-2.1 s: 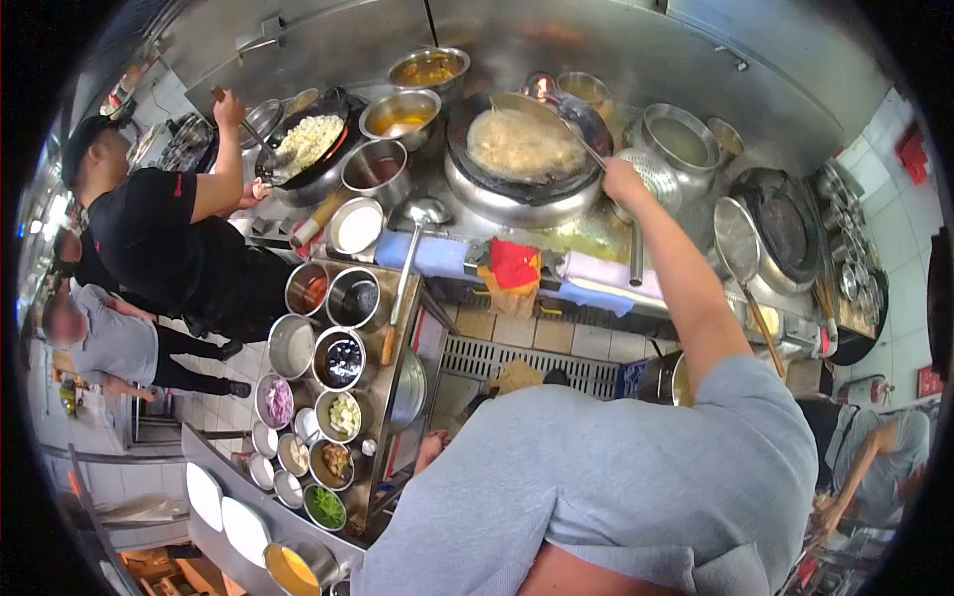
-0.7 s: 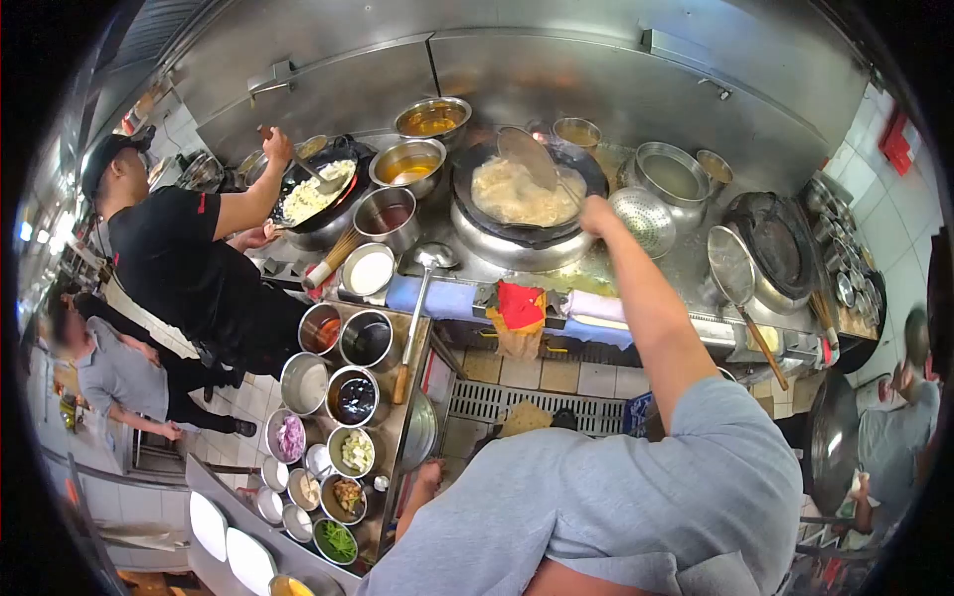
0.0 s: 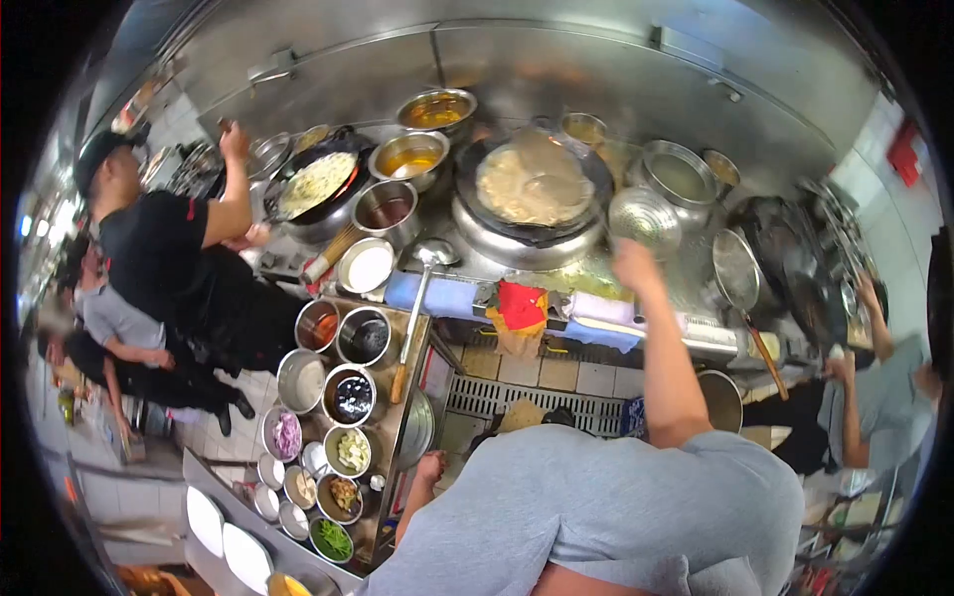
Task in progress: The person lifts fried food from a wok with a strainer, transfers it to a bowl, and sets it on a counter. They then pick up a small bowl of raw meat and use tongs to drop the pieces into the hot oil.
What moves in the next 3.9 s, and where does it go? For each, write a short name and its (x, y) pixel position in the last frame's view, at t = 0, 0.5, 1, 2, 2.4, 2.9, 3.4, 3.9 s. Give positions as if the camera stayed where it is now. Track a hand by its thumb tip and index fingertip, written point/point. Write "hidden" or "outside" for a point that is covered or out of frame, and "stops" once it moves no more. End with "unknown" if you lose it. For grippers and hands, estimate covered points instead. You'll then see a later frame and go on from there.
wire mesh strainer: (549, 161) (533, 165) (600, 139) (545, 175) (552, 143) (597, 140) (634, 146) (597, 131)
batch of fried meat strips: (522, 188) (537, 190) (545, 182) (516, 183) (530, 181) stops
left hand: (444, 448)/(448, 450) (472, 388)/(462, 395) (535, 221)/(531, 219) (460, 490)/(454, 492) (458, 459)/(452, 463) (464, 467)/(460, 467) (463, 482)/(468, 484) (463, 458)/(464, 456)
right hand: (620, 251)/(616, 241) (596, 242)/(593, 236) (645, 235)/(650, 219) (604, 240)/(598, 233) (606, 221)/(605, 204) (650, 234)/(642, 225) (661, 182)/(659, 179) (663, 186)/(657, 178)

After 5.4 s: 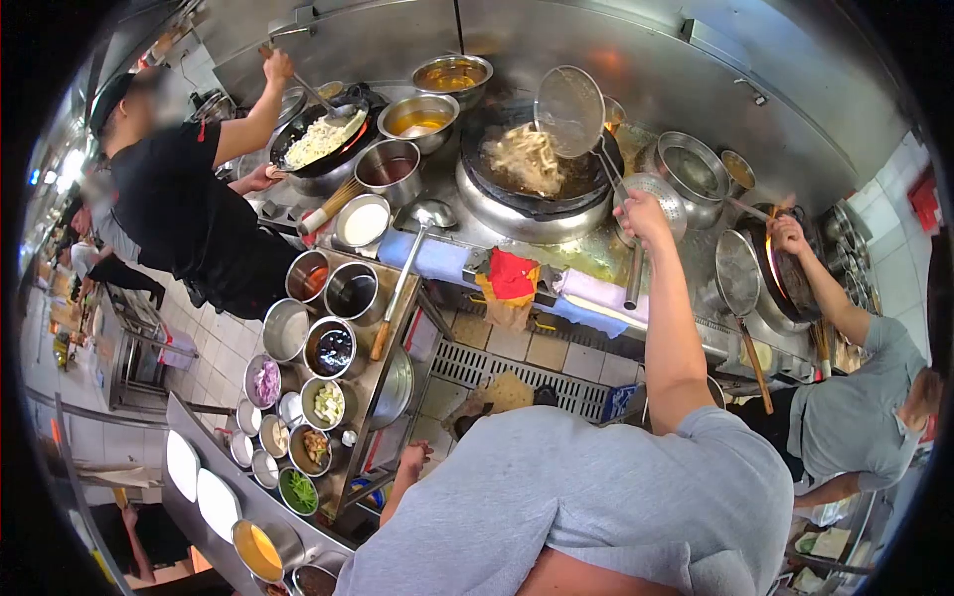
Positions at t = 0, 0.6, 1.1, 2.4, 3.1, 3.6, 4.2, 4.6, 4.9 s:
wire mesh strainer: (569, 112) (663, 76) (595, 113) (546, 126) (592, 111) (558, 156) (573, 139) (564, 131) (562, 124)
right hand: (627, 199)/(628, 186) (685, 145)/(685, 142) (687, 216)/(680, 205) (630, 231)/(627, 217) (658, 185)/(652, 175) (605, 208)/(607, 208) (620, 218)/(615, 211) (600, 203)/(595, 196) (610, 203)/(608, 193)

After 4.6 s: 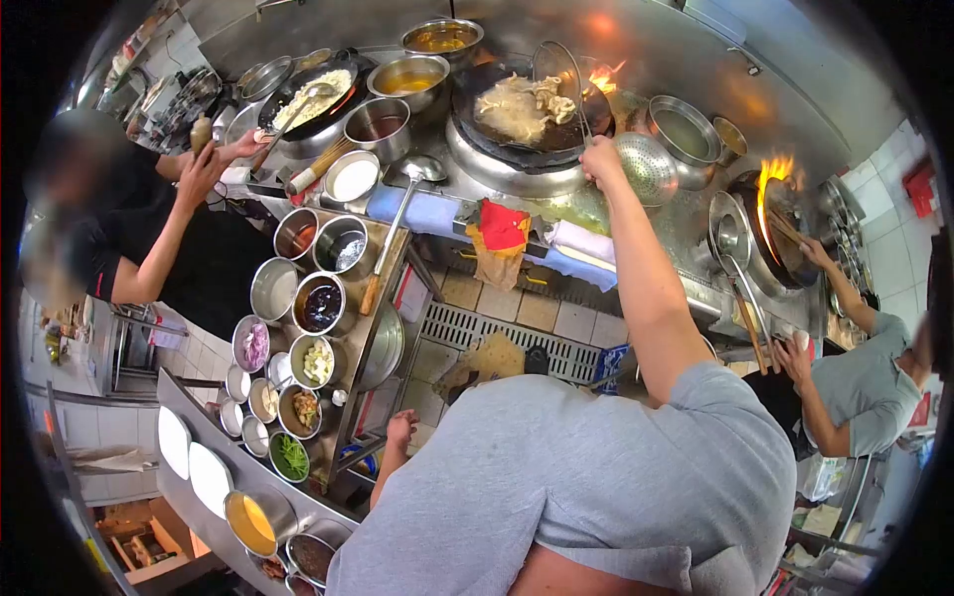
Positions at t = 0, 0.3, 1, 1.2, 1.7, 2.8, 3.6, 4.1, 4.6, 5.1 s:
wire mesh strainer: (556, 82) (553, 74) (619, 89) (616, 72) (632, 60) (578, 68) (526, 98) (567, 99) (675, 127) (678, 153)
batch of fried meat strips: (523, 107) (528, 109) (528, 109) (528, 109) (528, 109) (528, 109) (506, 102) (540, 95) (661, 122) (650, 169)
left hand: (408, 410)/(414, 408) (408, 412)/(413, 411) (414, 393)/(418, 391) (422, 399)/(429, 402) (433, 400)/(440, 399) (554, 304)/(540, 296) (421, 391)/(421, 392) (418, 373)/(419, 372) (422, 351)/(426, 353) (421, 330)/(424, 332)
right hand: (592, 151)/(586, 144) (602, 151)/(600, 142) (627, 170)/(630, 162) (620, 151)/(626, 143) (663, 144)/(657, 138) (658, 115)/(649, 114) (583, 153)/(583, 153) (626, 166)/(625, 164) (721, 222)/(721, 215) (691, 238)/(691, 232)

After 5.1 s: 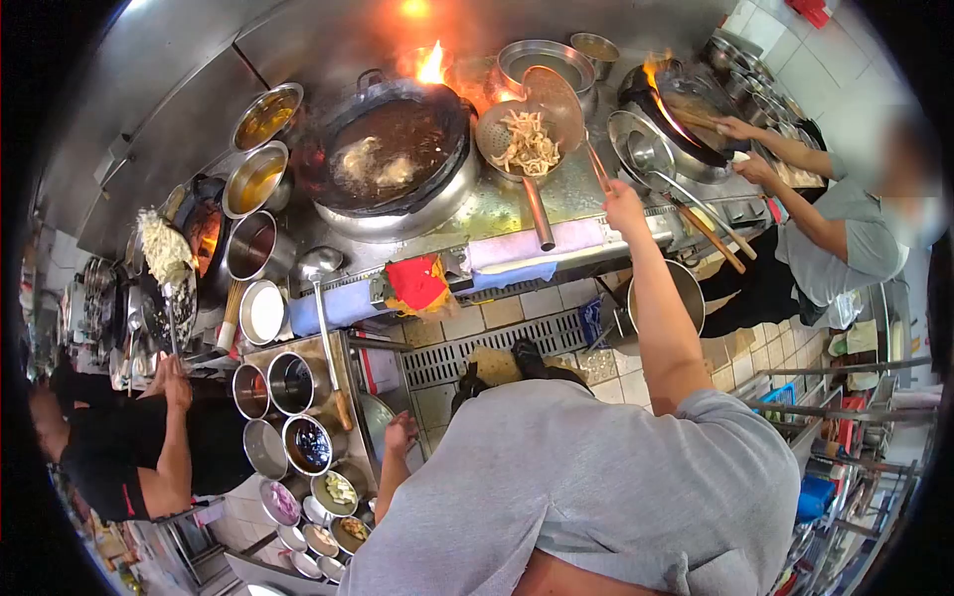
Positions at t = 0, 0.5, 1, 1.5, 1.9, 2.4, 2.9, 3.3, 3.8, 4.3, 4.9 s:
wire mesh strainer: (549, 113) (573, 88) (596, 87) (513, 94) (519, 104) (531, 92) (534, 48) (406, 119) (358, 152) (438, 80) (534, 50)
perforated steel skimmer ladle: (519, 140) (519, 140) (526, 155) (565, 175) (571, 176) (536, 167) (521, 141) stops
batch of fried meat strips: (526, 143) (526, 143) (541, 152) (575, 177) (584, 172) (542, 164) (525, 142) (525, 142) (525, 142) (525, 142) (537, 136)
left hand: (404, 412)/(408, 408) (507, 322)/(507, 324) (545, 208)/(553, 218) (570, 229)/(581, 240) (573, 235)/(582, 242) (551, 226)/(557, 235) (521, 251)/(536, 257) (411, 414)/(416, 416) (436, 445)/(438, 442) (458, 349)/(464, 351) (535, 207)/(539, 218)
right hand: (606, 196)/(603, 188) (630, 185)/(625, 177) (658, 192)/(656, 180) (585, 155)/(579, 147) (546, 169)/(541, 167) (579, 179)/(579, 170) (616, 168)/(604, 160) (504, 126)/(498, 128) (433, 171)/(429, 170) (532, 147)/(527, 142) (607, 134)/(603, 127)

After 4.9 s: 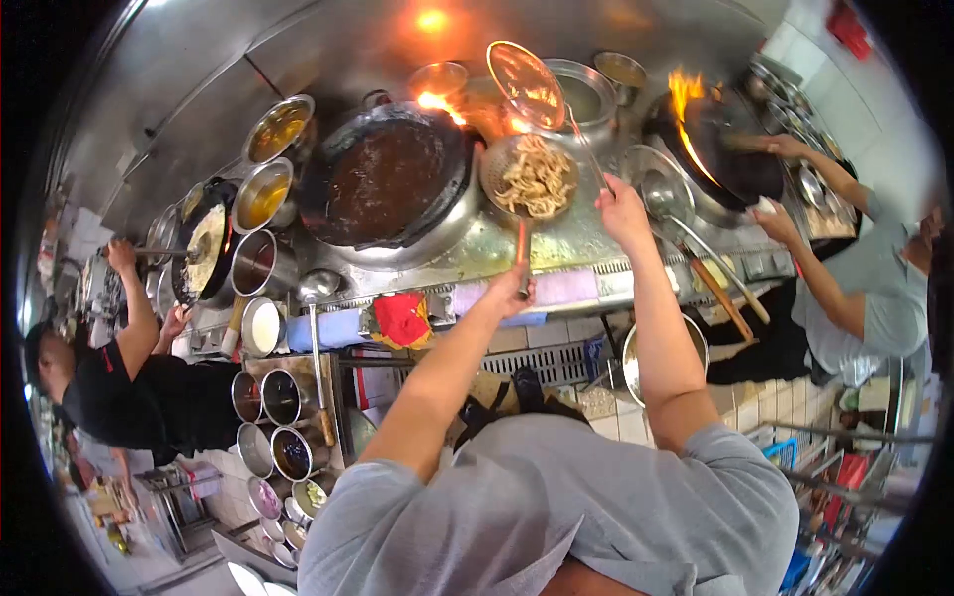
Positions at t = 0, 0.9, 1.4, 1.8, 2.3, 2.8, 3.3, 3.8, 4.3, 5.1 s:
wire mesh strainer: (526, 85) (520, 88) (631, 221) (659, 511) outside outside (630, 293) (533, 184) stops
perforated steel skimmer ladle: (528, 177) (525, 174) (559, 199) (653, 492) outside outside (586, 306) (530, 175) (524, 164) (524, 164)
batch of fried meat strips: (535, 177) (523, 171) (557, 219) (636, 550) outside outside stops
small steel bowl of raw meat: hidden hidden hidden outside outside outside outside outside outside (526, 463)
left hand: (525, 257)/(529, 268) (527, 278)/(518, 281) (487, 334)/(480, 334) (517, 531)/(518, 531) outside outside (502, 434)/(504, 438) (544, 270)/(543, 277) outside (503, 452)/(506, 445)
right hand: (603, 188)/(602, 177) (569, 189)/(570, 174) (584, 402)/(595, 387) outside outside outside (584, 512)/(594, 493) (565, 381)/(574, 361) outside outside

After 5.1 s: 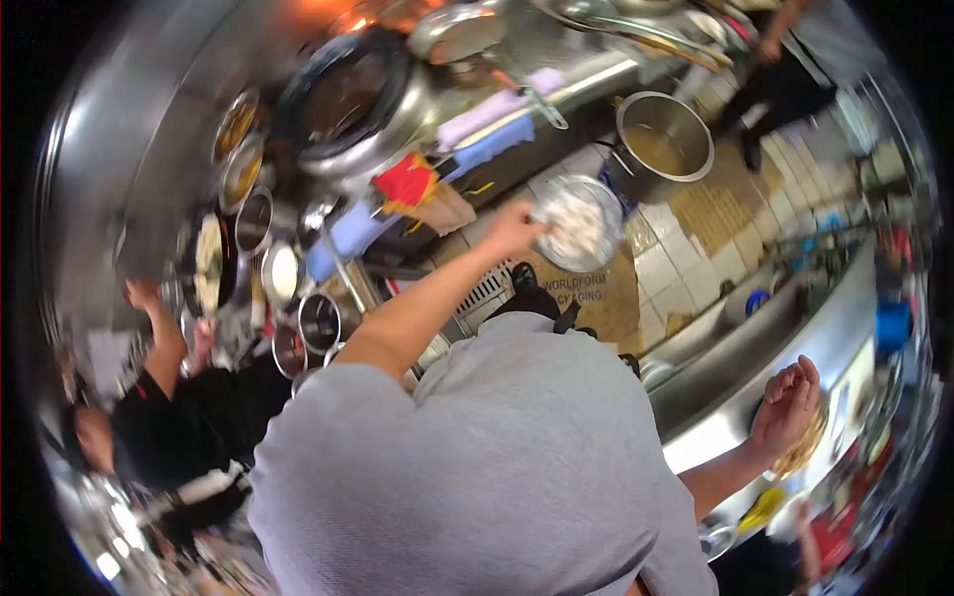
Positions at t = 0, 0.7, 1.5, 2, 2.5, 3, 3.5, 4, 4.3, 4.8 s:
small steel bowl of raw meat: (575, 223) (392, 170) (392, 170) (392, 170) (392, 170) (391, 168) (352, 176) (328, 170) (331, 171) (328, 188)
long metal tongs: hidden hidden (597, 131) (485, 183) (369, 233) (367, 83) (307, 86) (296, 101) (285, 76) (310, 31)
left hand: (546, 223)/(546, 219) (398, 225)/(412, 235) (477, 257)/(477, 268) (476, 194)/(516, 200) (399, 190)/(410, 186) (390, 182)/(389, 181) (350, 193)/(347, 191) (321, 189)/(320, 189) (324, 190)/(323, 188) (321, 215)/(320, 215)
right hand: (806, 382)/(805, 356) (624, 95)/(623, 104) (618, 125)/(623, 126) (502, 169)/(510, 160) (446, 192)/(417, 180) (385, 43)/(367, 40) (326, 26)/(309, 29) (309, 48)/(285, 58) (297, 13)/(277, 21) outside

